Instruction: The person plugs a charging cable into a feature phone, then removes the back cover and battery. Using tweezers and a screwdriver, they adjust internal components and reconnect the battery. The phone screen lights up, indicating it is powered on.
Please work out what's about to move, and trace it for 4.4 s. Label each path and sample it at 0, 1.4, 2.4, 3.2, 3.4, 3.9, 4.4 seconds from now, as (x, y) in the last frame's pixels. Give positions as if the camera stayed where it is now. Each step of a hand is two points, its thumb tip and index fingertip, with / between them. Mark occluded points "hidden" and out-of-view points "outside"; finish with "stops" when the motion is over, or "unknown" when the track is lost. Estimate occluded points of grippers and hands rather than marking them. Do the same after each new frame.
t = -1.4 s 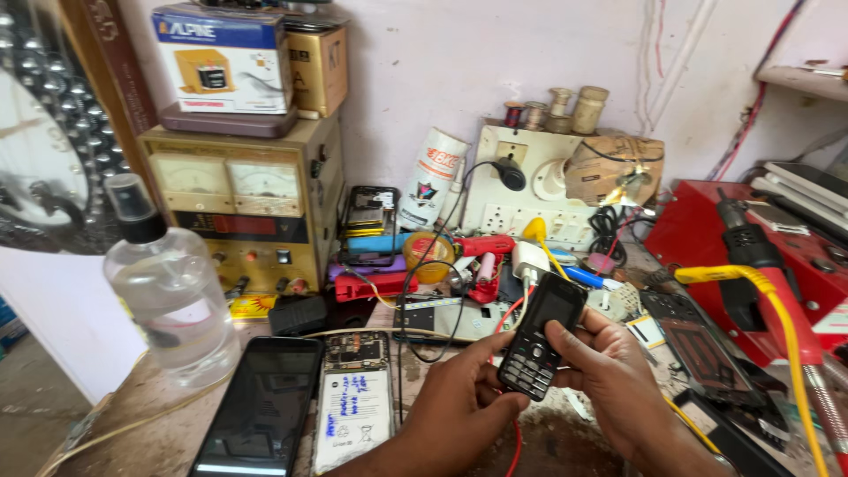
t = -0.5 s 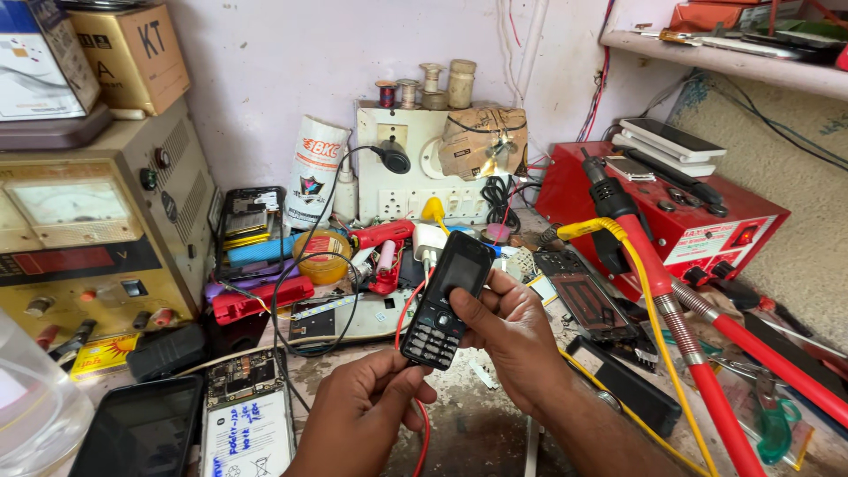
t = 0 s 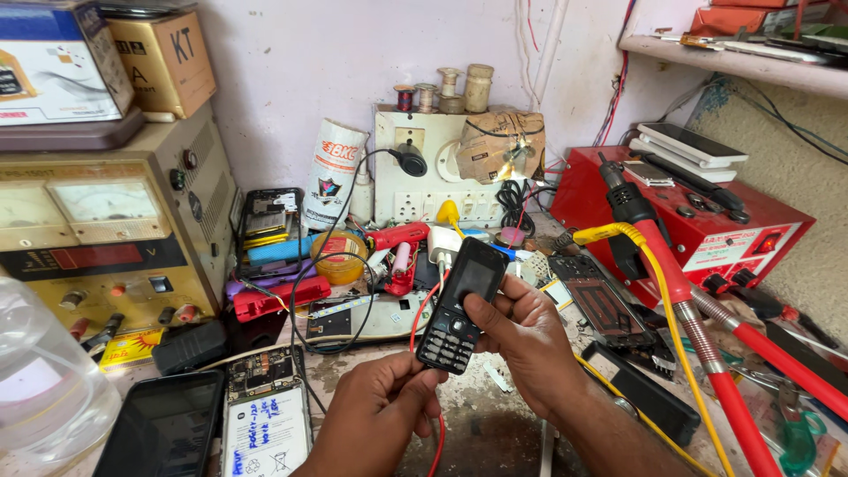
black feature phone: (462, 306) (478, 291) (472, 304) (500, 289) (505, 291) (513, 284) (515, 283)
black charger with black cord: (411, 162) (411, 162) (411, 162) (411, 162) (411, 162) (374, 176) (329, 194)
left hand: (437, 379)/(440, 394) (426, 378)/(439, 374) (425, 365)/(413, 383) (388, 227)/(361, 211) (405, 210)/(418, 129) (369, 186)/(377, 177) (359, 240)/(334, 212)
right hand: (473, 303)/(465, 282) (489, 278)/(478, 269) (477, 299)/(470, 291) (498, 280)/(496, 279) (503, 281)/(503, 277) (510, 274)/(510, 274) (512, 275)/(512, 272)

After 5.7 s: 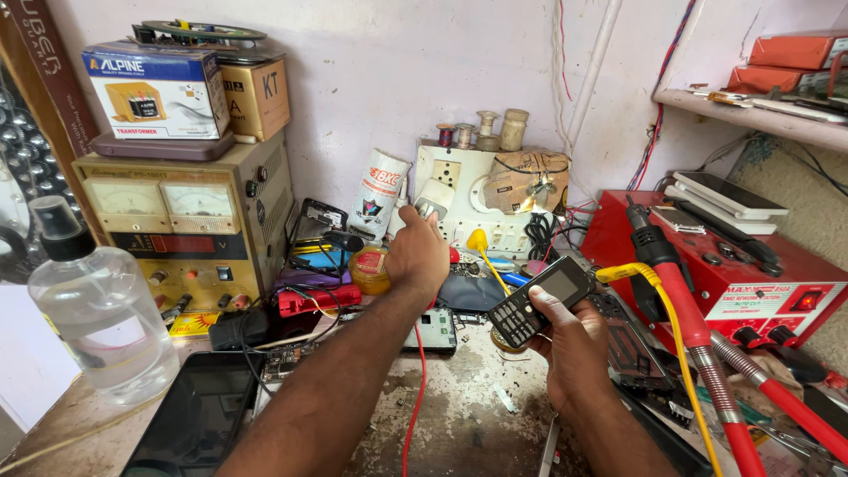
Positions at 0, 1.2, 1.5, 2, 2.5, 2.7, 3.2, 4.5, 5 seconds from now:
black feature phone: (542, 302) (537, 303) (533, 302) (532, 303) (517, 316) (514, 315) (532, 309) (525, 303) (520, 306)
red charging cable: (421, 387) (425, 396) (427, 390) (407, 391) (433, 291) (427, 328) (316, 347) (287, 366) (286, 384)
left hand: (437, 216)/(413, 222) (458, 198)/(456, 220) (439, 234)/(431, 214) outside (359, 208)/(361, 199) (370, 248)/(367, 230) outside (487, 334)/(500, 324) (491, 331)/(502, 333)
right hand: (539, 293)/(540, 292) (536, 296)/(535, 297) (530, 294)/(530, 293) (529, 295)/(530, 294) (527, 292)/(499, 313) (524, 293)/(502, 307) (541, 290)/(522, 297) (532, 291)/(526, 290) (528, 293)/(524, 285)

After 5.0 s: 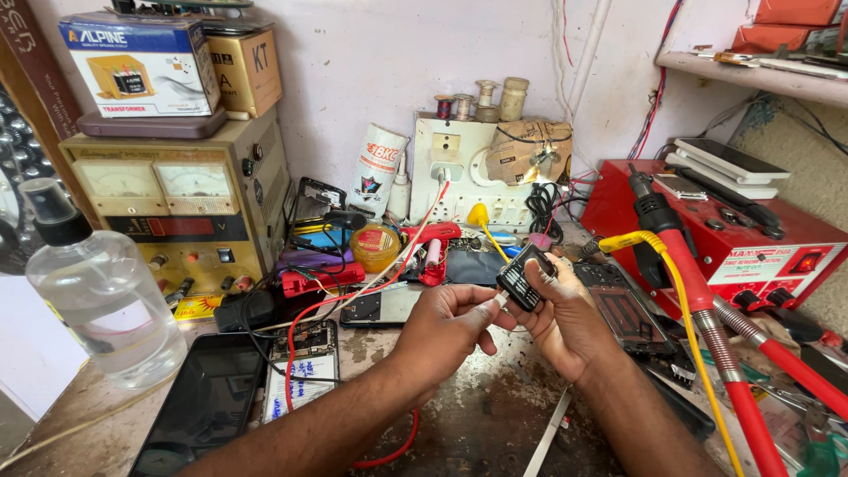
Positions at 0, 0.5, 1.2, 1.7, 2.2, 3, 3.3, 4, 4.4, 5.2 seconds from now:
black feature phone: (526, 277) (531, 274) (536, 267) (532, 270) (537, 264) (531, 268) (531, 266) (516, 289) (511, 293) (505, 301)
red charging cable: (289, 364) (283, 369) (277, 381) (286, 384) (278, 382) (272, 385) (271, 384) (278, 379) (274, 381) (268, 378)
left hand: (498, 303)/(509, 304) (491, 306)/(502, 301) (479, 317)/(489, 311) (474, 315)/(490, 303) (477, 309)/(484, 298) (470, 309)/(474, 280) (478, 321)/(477, 252) (488, 350)/(497, 350) (488, 356)/(486, 327) (494, 369)/(489, 330)
right hand: (535, 263)/(529, 256) (534, 264)/(554, 237) (515, 283)/(581, 215) (515, 280)/(573, 227) (520, 276)/(580, 227) (513, 280)/(569, 222) (518, 283)/(567, 219) (522, 275)/(537, 232) (514, 278)/(525, 234) (540, 260)/(519, 234)

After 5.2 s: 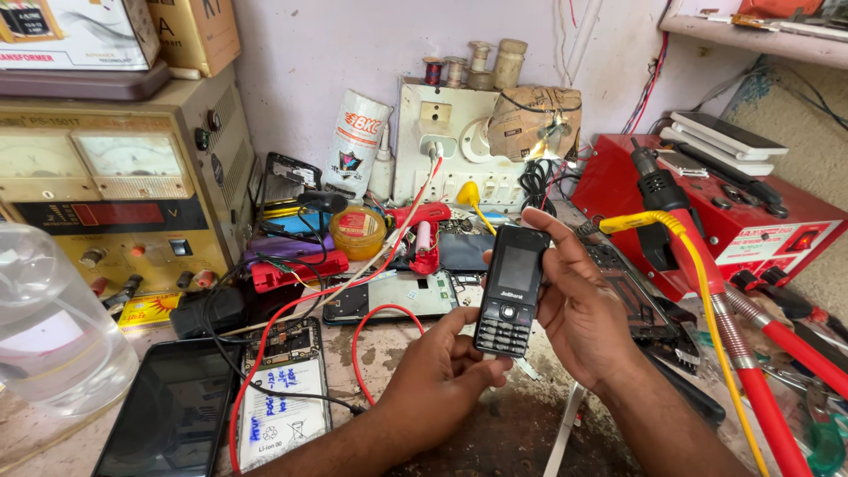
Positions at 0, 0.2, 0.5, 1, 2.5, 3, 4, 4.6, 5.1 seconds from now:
left hand: (502, 368)/(491, 323) (490, 337)/(509, 336) (488, 343)/(508, 343) stops

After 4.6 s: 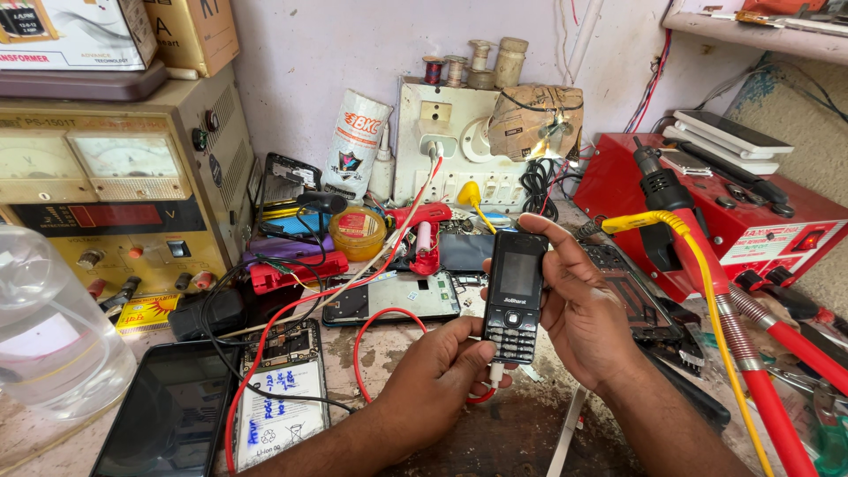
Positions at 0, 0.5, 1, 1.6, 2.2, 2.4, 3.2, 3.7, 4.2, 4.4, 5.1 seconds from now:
black feature phone: (514, 297) (514, 297) (514, 297) (513, 297) (499, 310) (495, 314) (484, 322) stops
left hand: (492, 348)/(507, 348) (492, 348)/(510, 345) (492, 349)/(507, 348) (491, 346)/(507, 346) (505, 359)/(509, 341) (507, 362)/(513, 340) (506, 360)/(503, 353) (506, 361)/(503, 354) (508, 360)/(503, 352) (508, 362)/(506, 352) (502, 365)/(503, 356)
right hand: (553, 247)/(521, 222) (552, 248)/(521, 223) (553, 248)/(522, 221) (552, 247)/(520, 223) (534, 266)/(507, 233) (527, 270)/(502, 238) (517, 280)/(491, 250) stops

